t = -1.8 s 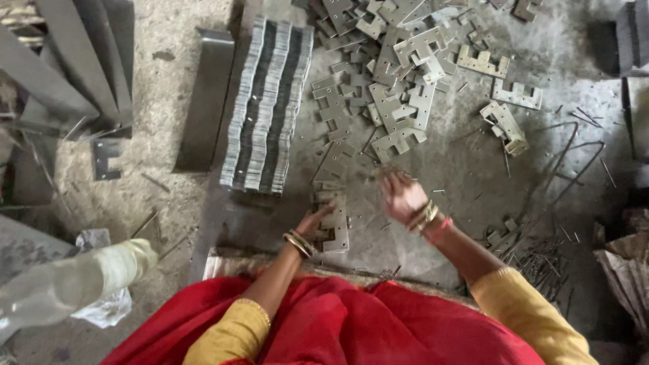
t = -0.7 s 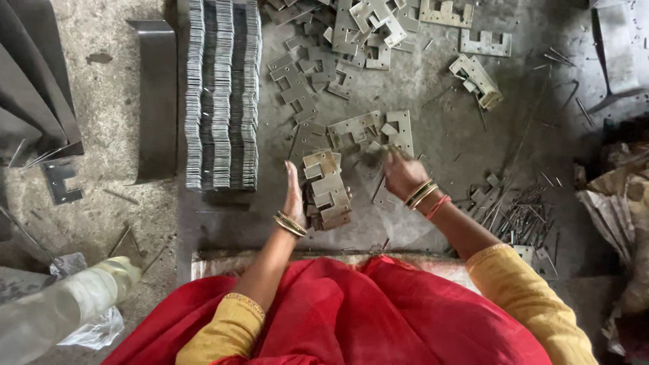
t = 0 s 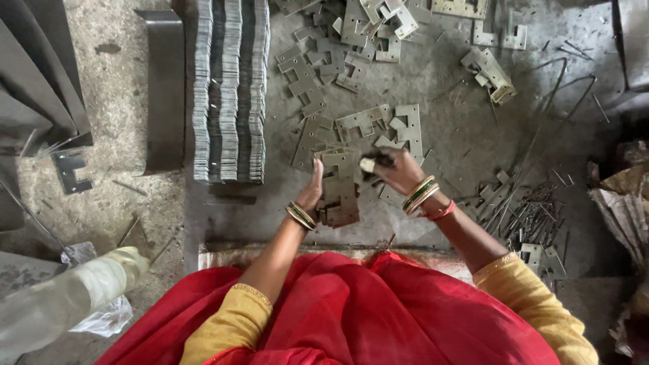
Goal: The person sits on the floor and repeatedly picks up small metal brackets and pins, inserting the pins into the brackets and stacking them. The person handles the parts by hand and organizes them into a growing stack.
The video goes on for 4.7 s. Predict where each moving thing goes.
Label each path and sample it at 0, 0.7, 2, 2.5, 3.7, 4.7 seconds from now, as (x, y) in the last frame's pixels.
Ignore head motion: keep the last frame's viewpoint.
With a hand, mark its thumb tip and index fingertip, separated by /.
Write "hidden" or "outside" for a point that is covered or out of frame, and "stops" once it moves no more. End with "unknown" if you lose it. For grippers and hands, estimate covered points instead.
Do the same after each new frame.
small stack of notched metal brackets: (338, 190) (336, 179) (336, 183) (351, 185) (329, 184) (311, 178)
left hand: (315, 159)/(348, 168) (329, 165)/(344, 169) (328, 167)/(340, 172) (345, 172)/(363, 182) (322, 173)/(338, 172) (292, 169)/(322, 170)
right hand: (369, 168)/(366, 157) (406, 134)/(412, 123) (443, 208)/(442, 196) (429, 182)/(410, 163) (397, 157)/(384, 137) (384, 130)/(370, 102)

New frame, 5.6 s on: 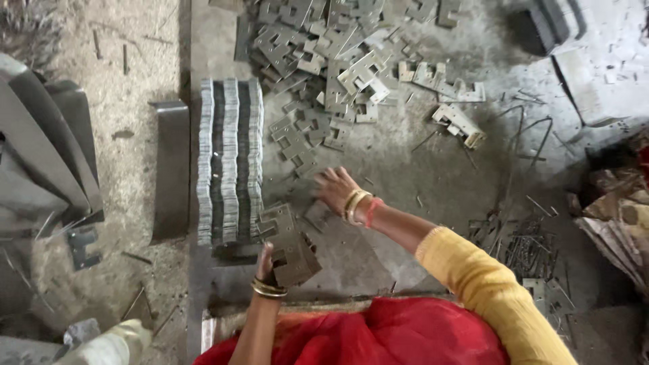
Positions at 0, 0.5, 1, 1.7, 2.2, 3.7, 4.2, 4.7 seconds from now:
small stack of notched metal brackets: (288, 245) (334, 234) (394, 227) (371, 224) (370, 221) (369, 211) (351, 188) (344, 213)
left hand: (267, 247)/(292, 240) (324, 229)/(341, 225) (370, 243)/(373, 217) (337, 204)/(344, 190) (340, 206)/(348, 198) (56, 163)/(53, 165) outside (85, 259)/(48, 247)
right hand: (329, 204)/(316, 194) (358, 229)/(362, 200) (379, 239)/(409, 202) (380, 241)/(396, 204) (372, 238)/(394, 201) (363, 227)/(373, 206) (343, 213)/(354, 196) (336, 221)/(341, 201)

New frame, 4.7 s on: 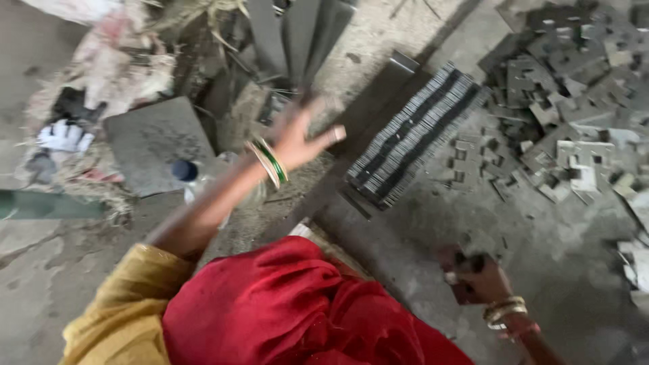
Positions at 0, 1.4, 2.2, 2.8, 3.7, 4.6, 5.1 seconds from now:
small stack of notched metal brackets: (464, 274) (391, 191) (394, 189) (386, 191) (389, 191) (404, 213) (400, 225)
left hand: (335, 130)/(327, 108) (389, 177)/(383, 159) (386, 177)/(387, 161) (384, 180)/(381, 157) (384, 175)/(377, 153) (386, 181)/(391, 176) (434, 213)/(441, 188)
right hand: (453, 272)/(470, 263) (378, 208)/(401, 177) (374, 209)/(400, 177) (372, 209)/(402, 179) (373, 213)/(407, 180) (410, 216)/(431, 204) outside

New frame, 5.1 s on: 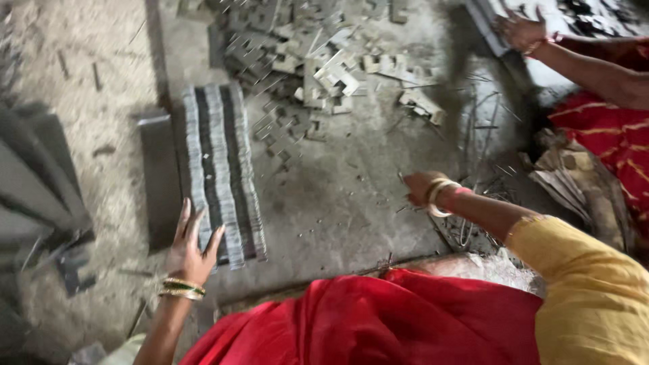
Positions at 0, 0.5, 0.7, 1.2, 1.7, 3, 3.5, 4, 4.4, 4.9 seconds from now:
long bent wire hook: (482, 152) (498, 145) (500, 146) (378, 79) outside (208, 2) (335, 103) (403, 126) (334, 117) (352, 110)
heap of loose metal brackets: (299, 51) (299, 51) (299, 51) (299, 51) (299, 51) (314, 53) (325, 68) (351, 69) (341, 60) (327, 71)
left hand: (221, 229)/(203, 209) (267, 240)/(262, 214) (270, 243)/(266, 217) (278, 249)/(274, 223) (280, 265)/(283, 242) (219, 300)/(210, 283) (235, 272)/(221, 248) (254, 285)/(248, 261) (266, 288)/(256, 264) (227, 246)/(212, 235)
right hand: (405, 199)/(407, 186) (484, 200)/(493, 199) (488, 192)/(496, 188) (378, 102)/(383, 75) (313, 52)/(311, 42) (247, 57)/(252, 43) (394, 145)/(388, 130) (447, 157)/(445, 147) (391, 152)/(383, 132) (359, 155)/(351, 140)

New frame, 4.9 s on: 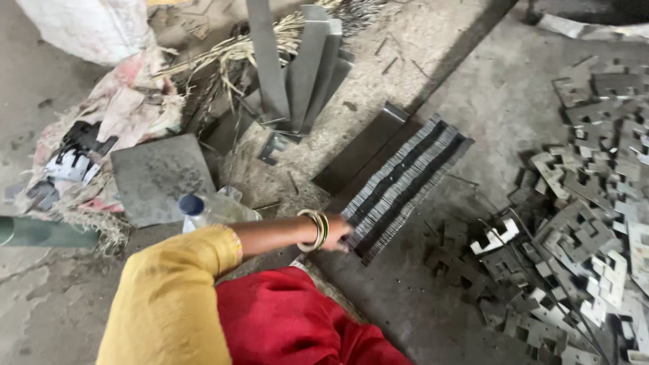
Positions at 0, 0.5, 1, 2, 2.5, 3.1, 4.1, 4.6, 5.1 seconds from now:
long bent wire hook: (548, 279) (522, 289) (518, 299) (639, 216) outside outside (590, 255) (611, 329) outside
wide metal strip with bent end: (324, 71) (324, 71) (323, 74) (389, 68) (408, 159) (382, 168) (428, 163) (432, 183) (432, 183)
heap of loose metal brackets: (578, 233) (578, 233) (578, 233) (599, 246) (584, 206) (573, 215) (600, 256) (572, 284) (575, 319)
small bunch of notched metal brackets: (453, 272) (453, 272) (453, 272) (453, 272) (453, 272) (453, 272) (453, 272) (453, 272) (470, 302)
left hand: (346, 250)/(345, 233) (286, 136)/(289, 133) (303, 152)/(301, 141) (390, 65)/(387, 64) (358, 230)/(361, 224) (338, 235)/(345, 231) (379, 253)/(427, 238) (383, 267)/(420, 259) (440, 303)/(457, 297)
right hand: (507, 314)/(513, 296) (520, 329)/(525, 313) (526, 330)/(529, 317) (602, 280)/(628, 286) outside outside (559, 348)/(579, 341) outside outside

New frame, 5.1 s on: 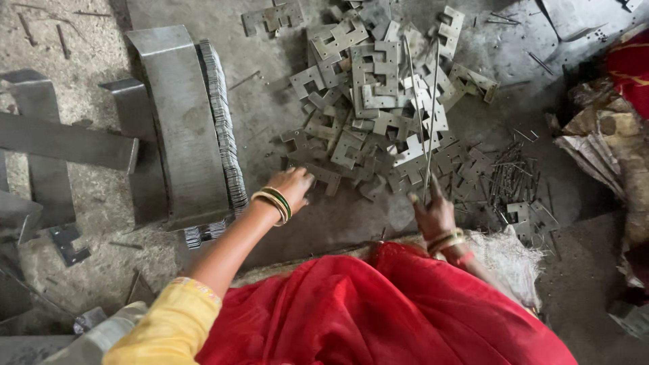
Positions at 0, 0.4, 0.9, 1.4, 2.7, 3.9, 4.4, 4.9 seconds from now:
long bent wire hook: (424, 106) (483, 104) (490, 102) stops
small bunch of notched metal brackets: (316, 177) (315, 192) (316, 201) (315, 201) (326, 183) (334, 190) (324, 181) (325, 172)
shiny notched metal bracket: (418, 93) (418, 93) (418, 93) (418, 93) (418, 93) (409, 102) (326, 177) hidden
left hand: (304, 203)/(307, 185) (312, 190)/(320, 176) (303, 197)/(319, 179) (307, 205)/(310, 192) (335, 194)/(339, 165) (338, 165)/(337, 163) (320, 174)/(322, 167) (300, 148)/(332, 152)
right hand: (412, 196)/(435, 175) (463, 181)/(479, 170) (434, 117)/(432, 93) (423, 162)/(439, 137) (435, 153)/(444, 132) (423, 134)/(412, 125) (404, 118)/(415, 102) (376, 127)/(375, 99)

